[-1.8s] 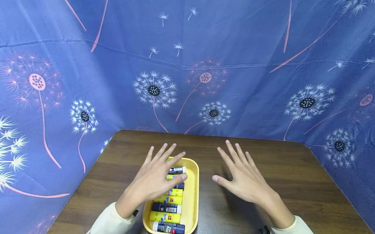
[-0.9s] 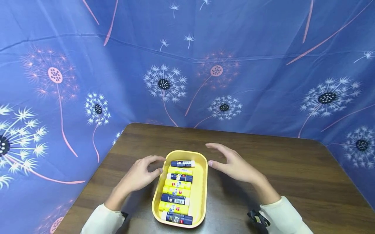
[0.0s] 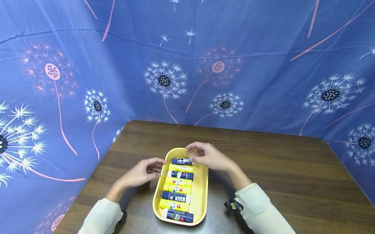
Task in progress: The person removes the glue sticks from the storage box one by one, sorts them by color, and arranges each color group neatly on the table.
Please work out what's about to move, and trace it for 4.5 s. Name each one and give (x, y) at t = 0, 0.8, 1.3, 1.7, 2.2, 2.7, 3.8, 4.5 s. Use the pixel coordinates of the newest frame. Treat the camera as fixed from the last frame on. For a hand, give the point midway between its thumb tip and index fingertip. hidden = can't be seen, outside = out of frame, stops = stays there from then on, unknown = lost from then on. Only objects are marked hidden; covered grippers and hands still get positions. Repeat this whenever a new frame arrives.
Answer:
dark blue glue stick with white base: (182, 162) (182, 162) (183, 162) (183, 163) (183, 165) (183, 164) (218, 146) (228, 161)
right hand: (190, 156) (184, 160) (183, 161) (184, 162) (184, 167) (182, 166) (216, 143) (229, 157)

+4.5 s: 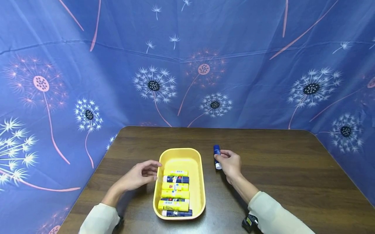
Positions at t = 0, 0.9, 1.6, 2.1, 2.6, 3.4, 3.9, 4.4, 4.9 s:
right hand: (221, 155) (218, 160) (217, 161) (222, 147) (198, 143) (175, 167) (176, 171) (176, 172) (176, 167)

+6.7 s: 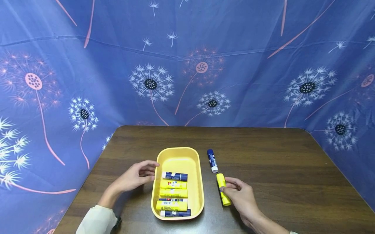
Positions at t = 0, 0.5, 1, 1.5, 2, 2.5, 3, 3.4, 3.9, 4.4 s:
yellow glue stick: (223, 189) (220, 195) (219, 195) stops
right hand: (226, 186) (223, 192) (222, 192) (223, 191) (215, 164) (188, 161) (176, 166) (175, 172) (175, 178) (175, 180)

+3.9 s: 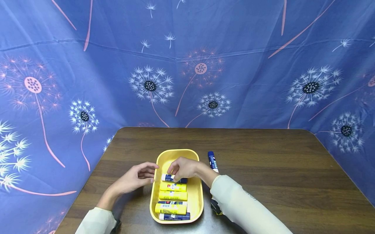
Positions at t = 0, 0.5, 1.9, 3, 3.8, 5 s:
dark blue glue stick with white base: (175, 179) (174, 180) (182, 156) (217, 144) (227, 160) (226, 164)
right hand: (174, 181) (174, 182) (181, 154) (222, 141) (231, 157) (230, 160)

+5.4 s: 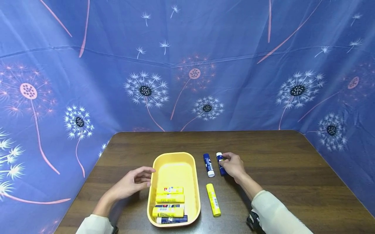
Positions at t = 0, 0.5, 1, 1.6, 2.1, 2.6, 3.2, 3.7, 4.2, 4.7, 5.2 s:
right hand: (225, 161) (226, 159) (221, 142) (201, 142) (187, 152) (175, 165) (168, 176) (168, 183) (168, 189) (168, 193) (168, 192)

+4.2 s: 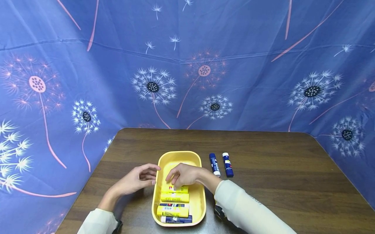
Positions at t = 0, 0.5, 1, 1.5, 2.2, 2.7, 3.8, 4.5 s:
yellow glue stick with red logo: (175, 189) (175, 191) (175, 190) (174, 182) (190, 164) (207, 166) (242, 194) (240, 201)
right hand: (174, 188) (174, 192) (174, 191) (174, 182) (191, 161) (208, 161) (246, 189) (244, 197)

